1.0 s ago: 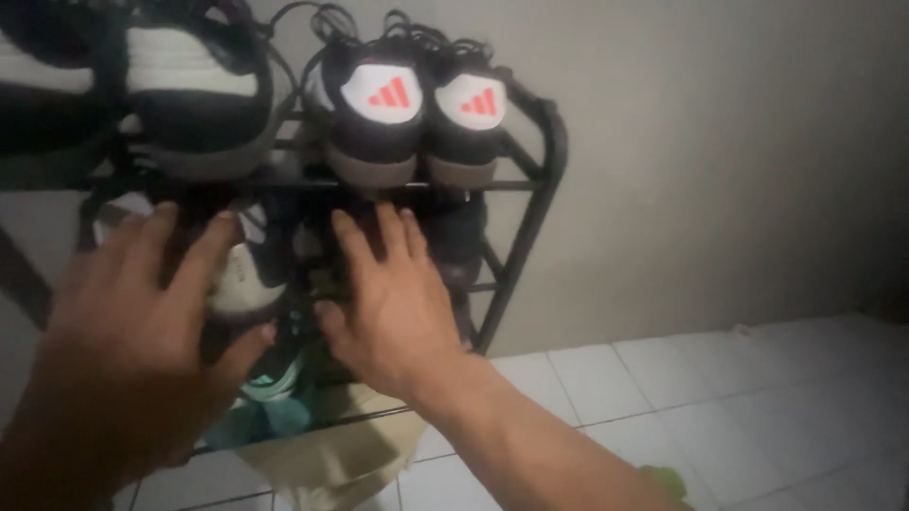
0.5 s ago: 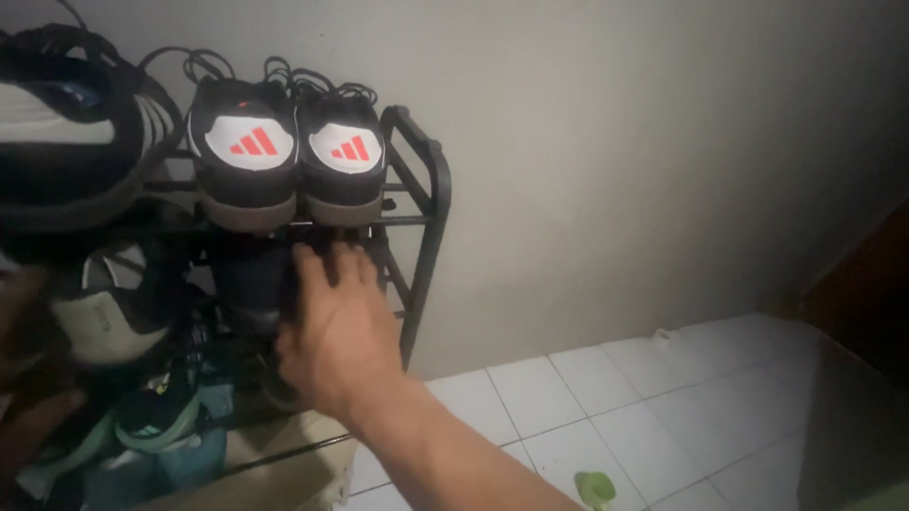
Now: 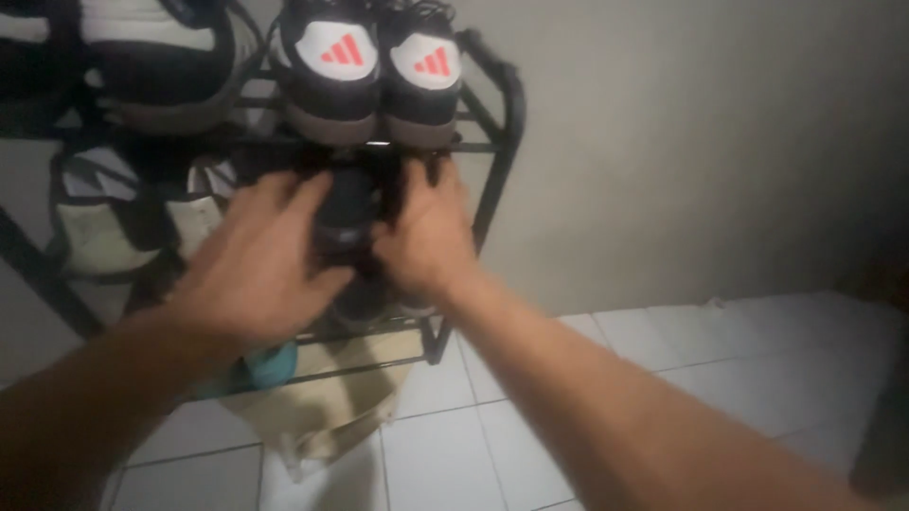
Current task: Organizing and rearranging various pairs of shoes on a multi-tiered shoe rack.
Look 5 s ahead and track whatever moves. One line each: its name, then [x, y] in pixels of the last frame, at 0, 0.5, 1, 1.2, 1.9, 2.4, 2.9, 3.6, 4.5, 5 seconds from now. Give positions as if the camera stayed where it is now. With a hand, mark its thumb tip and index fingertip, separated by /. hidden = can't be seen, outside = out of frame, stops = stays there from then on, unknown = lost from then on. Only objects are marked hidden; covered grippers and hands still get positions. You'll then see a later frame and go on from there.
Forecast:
dark navy shoe: [338, 216] [344, 188] [338, 185] [340, 189] [329, 193] [326, 194] [325, 197] [334, 203] [326, 203] [304, 216]
dark navy shoe: [412, 202] [412, 179] [413, 184] [414, 188] [414, 190] [412, 194] [412, 196] [414, 197] [409, 193] hidden
left hand: [330, 282]/[312, 174] [364, 244]/[298, 144] [357, 237]/[292, 168] [355, 238]/[297, 158] [347, 237]/[289, 166] [343, 237]/[287, 175] [341, 239]/[301, 174] [329, 232]/[321, 175] [333, 234]/[309, 179] [299, 190]/[296, 164]
right hand: [386, 232]/[407, 154] [399, 215]/[454, 144] [393, 227]/[452, 161] [400, 228]/[443, 156] [406, 226]/[439, 158] [403, 229]/[443, 163] [408, 222]/[431, 156] [426, 224]/[419, 162] [410, 219]/[418, 159] [377, 107]/[401, 35]

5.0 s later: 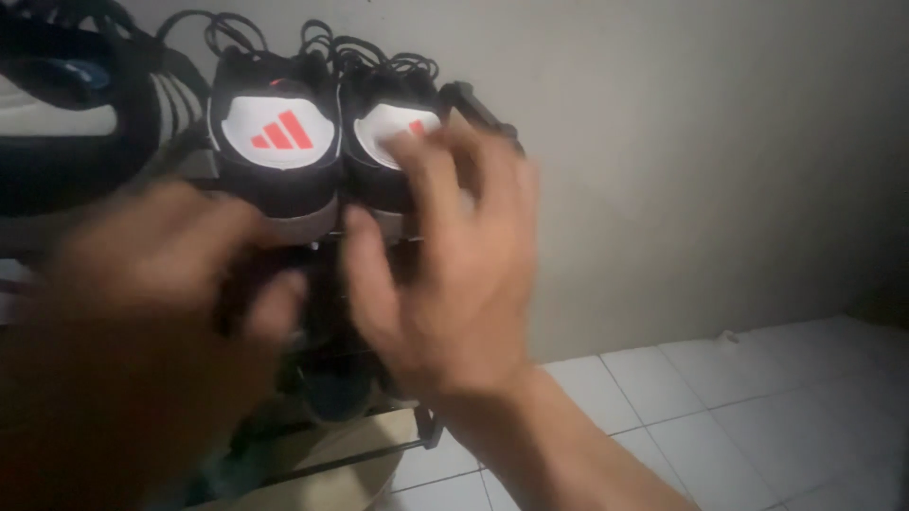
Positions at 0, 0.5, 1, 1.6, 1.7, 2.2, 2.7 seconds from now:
left hand: [265, 301]/[261, 272] [142, 217]/[9, 14] [47, 172]/[8, 18] outside/[7, 81] outside [42, 158]/[67, 59] [5, 135]/[19, 133]
right hand: [355, 220]/[383, 142] [241, 209]/[286, 51] [282, 218]/[298, 82] [278, 200]/[310, 120] [271, 197]/[309, 120] [304, 178]/[327, 102] [266, 160]/[316, 150]

